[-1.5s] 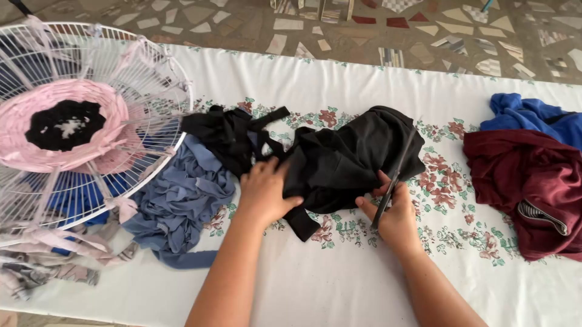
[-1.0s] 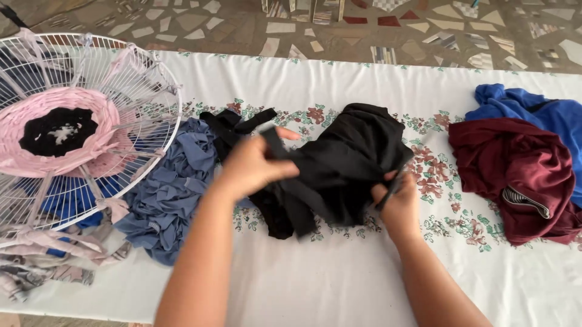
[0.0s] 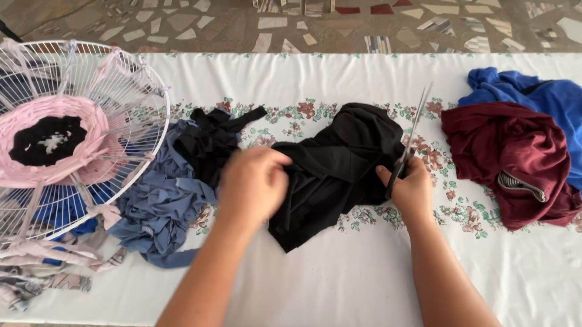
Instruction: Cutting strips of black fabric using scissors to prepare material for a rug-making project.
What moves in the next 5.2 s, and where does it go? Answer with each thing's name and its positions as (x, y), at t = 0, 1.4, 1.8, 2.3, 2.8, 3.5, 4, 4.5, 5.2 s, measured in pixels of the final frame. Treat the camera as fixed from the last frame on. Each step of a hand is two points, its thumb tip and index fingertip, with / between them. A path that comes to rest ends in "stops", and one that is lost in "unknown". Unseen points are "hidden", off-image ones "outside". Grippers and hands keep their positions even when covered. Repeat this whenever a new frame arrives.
black-handled scissors: (406, 153) (498, 162) (506, 168) (451, 139) (412, 152) (364, 162) (451, 142) (353, 168) (427, 158)
black garment: (335, 171) (363, 160) (377, 143) (360, 115) (360, 127) (359, 126) (346, 126) (350, 123) (353, 130)
left hand: (276, 173)/(285, 163) (242, 98)/(290, 88) (345, 159)/(355, 144) (334, 139)/(318, 119) (339, 160)/(326, 164) (322, 160)/(309, 140) (278, 140)/(262, 140) (278, 136)/(260, 143) (331, 163)/(327, 150)
right hand: (375, 169)/(396, 170) (450, 141)/(469, 142) (447, 148)/(472, 145) (415, 147)/(441, 151) (389, 161)/(403, 157) (346, 198)/(372, 177) (424, 159)/(435, 150) (360, 187)/(374, 172) (398, 153)/(412, 156)

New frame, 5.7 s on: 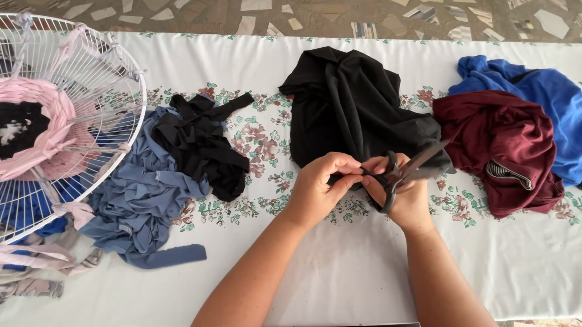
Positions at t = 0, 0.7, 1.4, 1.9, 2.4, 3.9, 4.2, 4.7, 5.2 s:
black-handled scissors: (404, 173) (350, 214) (380, 175) (366, 151) (331, 170) (361, 156) (340, 157) (336, 160) (361, 146)
black garment: (356, 118) (363, 122) (358, 127) (356, 115) (359, 115) (345, 113) (344, 105) (346, 109) (344, 110)
left hand: (360, 176)/(360, 164) (332, 156)/(317, 141) (292, 143)/(296, 141) (280, 139)/(281, 130) (308, 149)/(289, 129) (283, 126)/(309, 135) (321, 142)/(331, 161) (317, 148)/(324, 162) (299, 128)/(304, 140)
right hand: (361, 180)/(379, 176) (351, 223)/(343, 204) (377, 200)/(403, 202) (375, 170)/(383, 162) (330, 186)/(343, 181) (336, 174)/(352, 173) (325, 167)/(341, 163) (328, 167)/(342, 165) (333, 163)/(346, 166)

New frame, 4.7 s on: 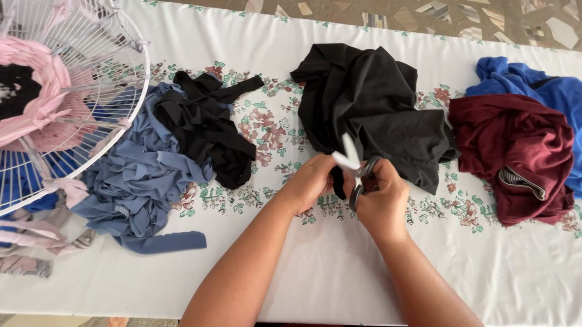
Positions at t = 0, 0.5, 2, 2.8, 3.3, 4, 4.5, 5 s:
black-handled scissors: (356, 169) (384, 158) (365, 178) (354, 193) (334, 119) (332, 125) (332, 135) (513, 121)
black garment: (371, 116) (370, 118) (376, 124) (376, 118) (382, 113) (377, 109) (380, 115) (382, 124)
maroon garment: (513, 156) (513, 156) (513, 156) (513, 156) (513, 156) (513, 156) (513, 156) (521, 167)
left hand: (336, 154)/(341, 169) (320, 132)/(322, 145) (307, 135)/(308, 127) (312, 140)/(322, 135) (332, 165)/(334, 173) (326, 154)/(328, 163) (320, 154)/(314, 158) (326, 153)/(336, 157)
right hand: (346, 176)/(361, 175) (353, 172)/(366, 176) (351, 203)/(341, 202) (360, 213)/(341, 224) (329, 150)/(345, 149) (333, 149)/(346, 149) (323, 162)/(330, 158) (495, 152)/(529, 143)

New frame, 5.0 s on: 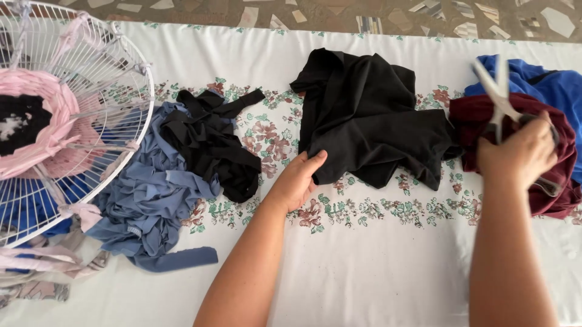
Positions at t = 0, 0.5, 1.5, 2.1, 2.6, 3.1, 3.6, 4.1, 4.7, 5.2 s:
black-handled scissors: (502, 105) (545, 159) (360, 177) (433, 138) (438, 135) (428, 136) (385, 145) (376, 143) (342, 163) (372, 146)
black garment: (373, 120) (373, 120) (367, 113) (372, 114) (381, 119) (368, 113) (383, 123) (381, 107) stops
maroon garment: (514, 150) (526, 210) (403, 248) (365, 263) stops
left hand: (320, 153)/(331, 156) (315, 150)/(328, 152) (305, 106)/(310, 115) (336, 117)/(333, 121) (314, 129)/(318, 140) (334, 122)/(330, 128) (317, 110)/(323, 107) (331, 123)/(330, 118) (318, 128)/(310, 107) (336, 121)/(324, 121)
right hand: (488, 138)/(520, 125) (503, 239)/(519, 197) (313, 214)/(331, 205) (380, 134)/(398, 137) (378, 147)/(393, 140) (376, 145)/(391, 146) (366, 152)/(366, 161) (359, 154)/(361, 160) (351, 182)/(330, 192) (362, 154)/(351, 164)

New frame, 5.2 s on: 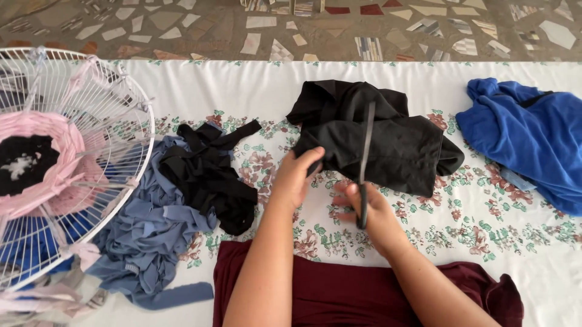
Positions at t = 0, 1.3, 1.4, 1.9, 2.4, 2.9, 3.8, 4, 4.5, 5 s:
black-handled scissors: (363, 174) (323, 204) (322, 204) (325, 202) (323, 205) (328, 201) (325, 197) stops
black garment: (373, 136) (365, 124) stops
left hand: (327, 150)/(317, 147) (292, 136)/(294, 127) (292, 136)/(292, 124) (292, 141)/(299, 129) (299, 144)/(298, 128) (299, 160)/(301, 132) (306, 154)/(281, 120) (303, 158)/(301, 130) (296, 163)/(295, 124) (301, 156)/(274, 126)
right hand: (352, 184)/(344, 192) (332, 209)/(316, 239) (337, 208)/(314, 242) (330, 209)/(319, 238) (323, 219)/(323, 245) (332, 208)/(326, 239) (334, 206)/(318, 232) (332, 204)/(320, 233) (329, 208)/(322, 236) (327, 210)/(325, 239)

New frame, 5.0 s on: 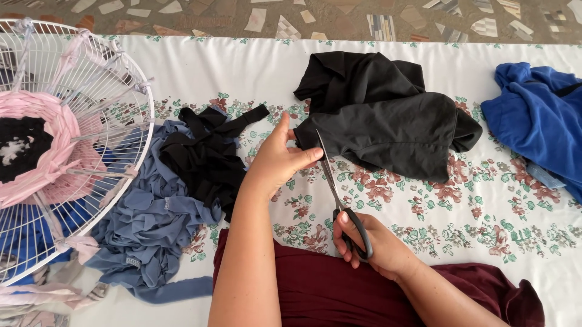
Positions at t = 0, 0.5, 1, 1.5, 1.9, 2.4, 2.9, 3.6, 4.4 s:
black-handled scissors: (336, 200) (337, 201) (443, 196) (429, 147) (434, 148) (444, 169) (430, 150) (433, 146) (349, 201)
black garment: (386, 116) (387, 117) (386, 116) (383, 117) (385, 119) (384, 120) (382, 128) (358, 119) (359, 118)
left hand: (315, 152)/(285, 117) (316, 157)/(289, 115) (330, 163)/(305, 110) (377, 195)/(377, 123) (370, 171)/(370, 142) (370, 176)/(389, 166) (322, 130)/(351, 133) (303, 130)/(305, 126) (278, 115)/(308, 108)
right hand: (342, 211)/(339, 241) (342, 213)/(343, 243) (472, 222)/(431, 229) (381, 176)/(396, 172) (379, 180)/(396, 175) (379, 190)/(398, 186) (404, 175)/(393, 167) (391, 161)/(414, 160) (367, 229)/(345, 235)

